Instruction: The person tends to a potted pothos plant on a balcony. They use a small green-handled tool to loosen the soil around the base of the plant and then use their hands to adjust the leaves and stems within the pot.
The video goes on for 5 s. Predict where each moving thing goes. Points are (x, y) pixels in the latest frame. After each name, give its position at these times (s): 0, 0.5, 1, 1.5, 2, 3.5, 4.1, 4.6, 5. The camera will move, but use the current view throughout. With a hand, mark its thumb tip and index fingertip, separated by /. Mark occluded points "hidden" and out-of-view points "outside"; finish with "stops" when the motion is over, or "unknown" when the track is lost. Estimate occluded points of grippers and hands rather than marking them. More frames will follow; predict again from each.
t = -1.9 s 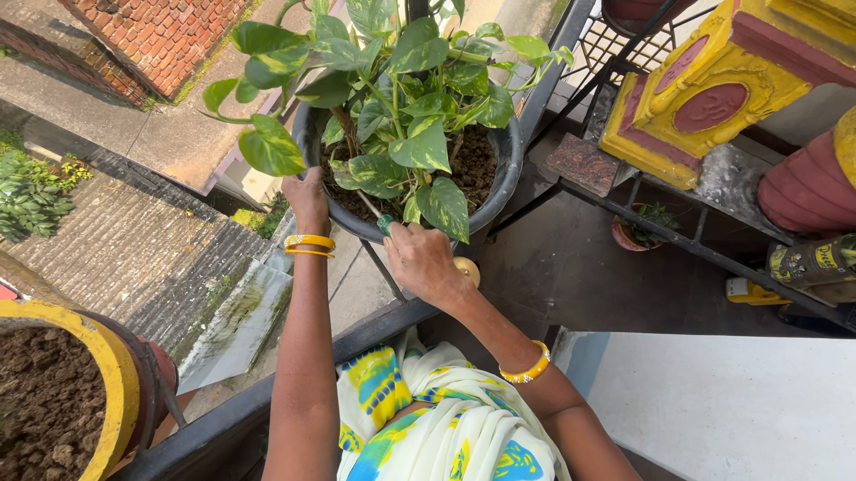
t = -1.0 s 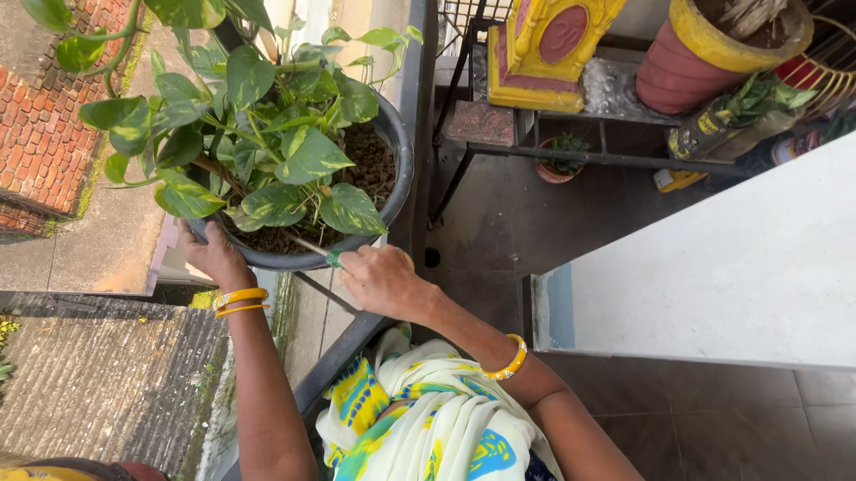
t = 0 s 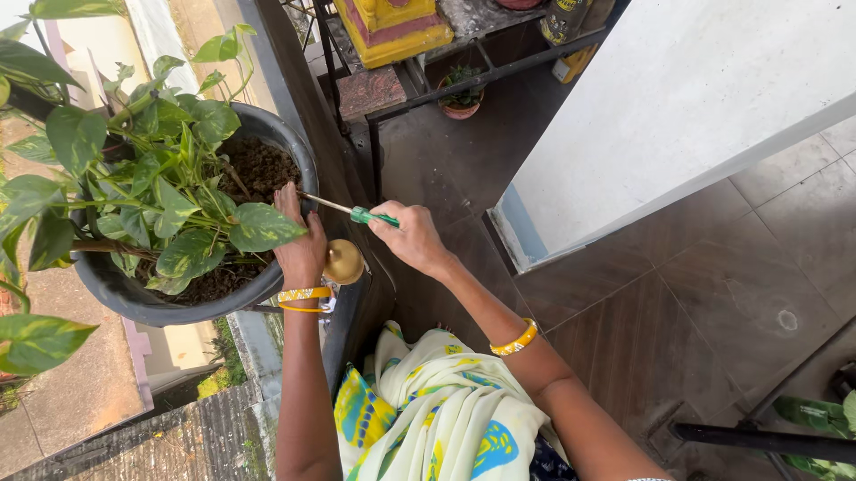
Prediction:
green-handled screwdriver: (357, 214) (356, 203) (360, 213) (356, 204) (354, 199) (381, 192) (379, 195) (387, 200) (377, 194)
left hand: (311, 212)/(289, 181) (293, 199)/(262, 168) (295, 203)/(265, 165) (290, 200)/(254, 156) (290, 198)/(266, 158) (288, 216)/(254, 189) (312, 242)/(285, 215) (319, 240)/(289, 217) (322, 237)/(293, 214)
right hand: (374, 223)/(373, 218) (374, 208)/(369, 208) (371, 226)/(379, 214) (367, 205)/(375, 216) (361, 210)/(375, 204) (386, 198)/(408, 199) (400, 194)/(399, 190) (396, 194)/(404, 212) (386, 204)/(400, 198)

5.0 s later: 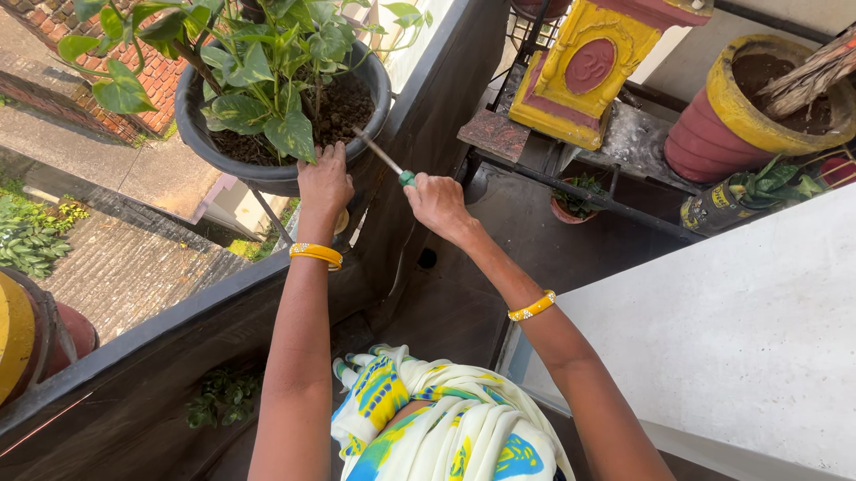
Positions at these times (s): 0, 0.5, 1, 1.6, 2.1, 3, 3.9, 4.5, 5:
green-handled screwdriver: (404, 176) (406, 171) (404, 166) (374, 98) (332, 64) (340, 76) (303, 68) (294, 76) (318, 51)
left hand: (345, 176)/(338, 143) (352, 179)/(344, 151) (350, 177)/(335, 168) (336, 148)/(335, 145) (321, 115)/(297, 87) (306, 123)/(278, 94) (286, 115)/(268, 87) (291, 127)/(271, 102) (293, 121)/(273, 98)
right hand: (403, 189)/(420, 194) (409, 183)/(423, 187) (412, 177)/(428, 181) (382, 108)/(393, 104) (355, 71)/(355, 71) (352, 81)/(361, 75) (318, 72)/(329, 64) (301, 73)/(289, 61) (330, 51)/(343, 41)

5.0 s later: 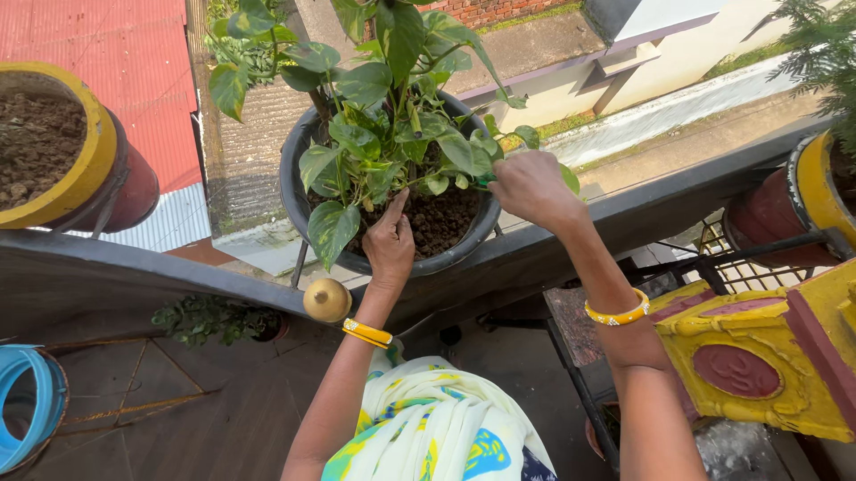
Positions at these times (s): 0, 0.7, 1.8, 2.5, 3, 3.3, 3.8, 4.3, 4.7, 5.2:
green-handled screwdriver: (481, 180) hidden hidden hidden (452, 190) hidden hidden hidden hidden hidden
left hand: (403, 218)/(403, 190) (396, 228)/(398, 206) (403, 237)/(405, 227) (411, 232)/(401, 222) (423, 238)/(411, 225) (406, 234)/(396, 230) stops
right hand: (492, 190)/(512, 190) (462, 198)/(477, 198) (455, 221)/(461, 217) (456, 218)/(463, 215) (459, 213)/(463, 209) (461, 205)/(464, 195) (462, 204)/(461, 199) (462, 205)/(469, 196) (462, 202)/(463, 198) (464, 198)/(465, 194)

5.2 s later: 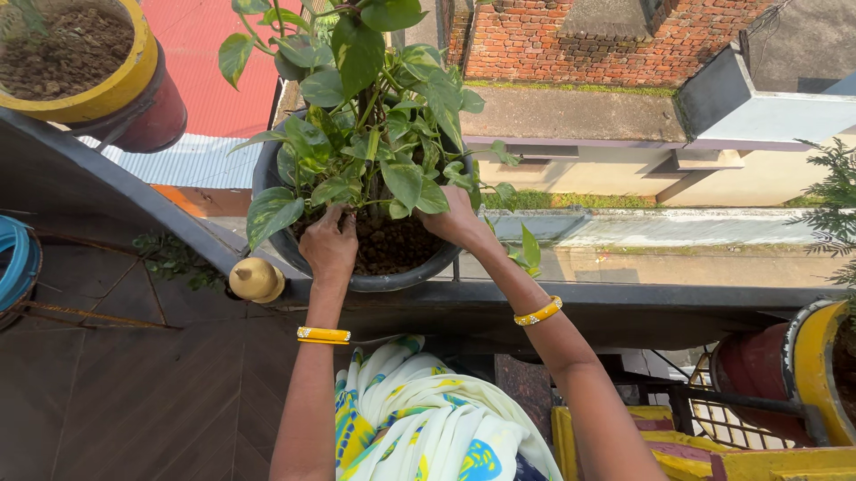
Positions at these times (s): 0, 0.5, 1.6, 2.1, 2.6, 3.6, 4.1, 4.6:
right hand: (419, 203)/(423, 199) (421, 210)/(425, 204) (417, 212)/(423, 210) (416, 206)/(415, 202) (414, 216)/(417, 216) (425, 219)/(429, 213) (422, 213)/(424, 201) (423, 215)/(426, 203)

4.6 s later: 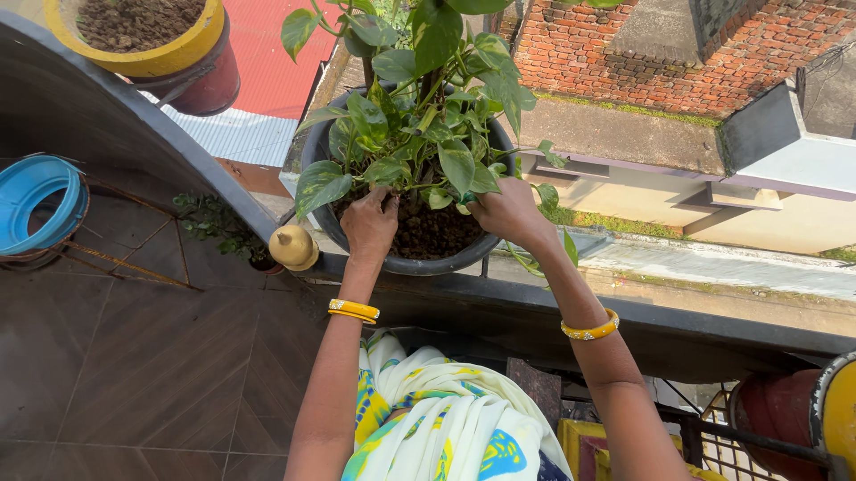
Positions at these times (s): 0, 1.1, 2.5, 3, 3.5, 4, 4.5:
right hand: (464, 201)/(469, 191) (458, 202)/(464, 198) (464, 209)/(479, 217) (473, 208)/(486, 215) (472, 213)/(487, 219) (481, 205)/(479, 213) (472, 213)/(471, 218)

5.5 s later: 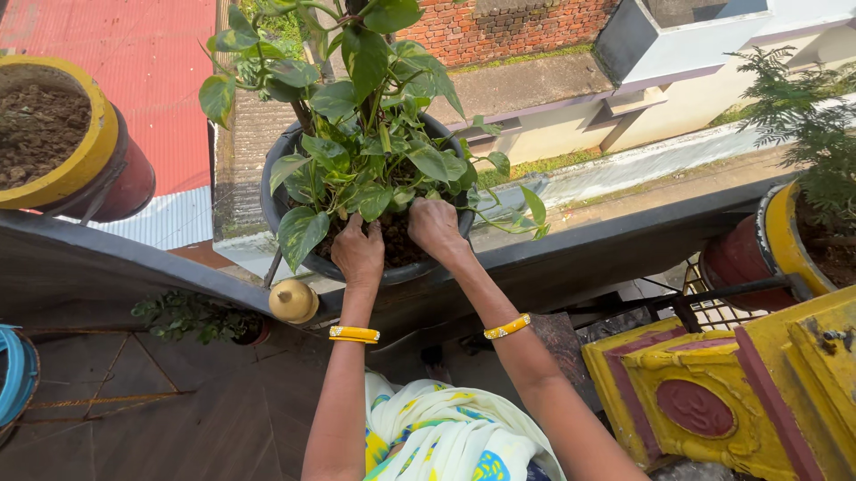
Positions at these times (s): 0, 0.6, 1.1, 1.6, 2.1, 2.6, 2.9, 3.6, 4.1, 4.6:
left hand: (377, 222)/(367, 215) (375, 222)/(369, 212) (376, 223)/(370, 213) (377, 226)/(368, 216) (373, 227)/(366, 216) (371, 227)/(367, 217) (373, 227)/(366, 216) (355, 227)/(355, 216) stops

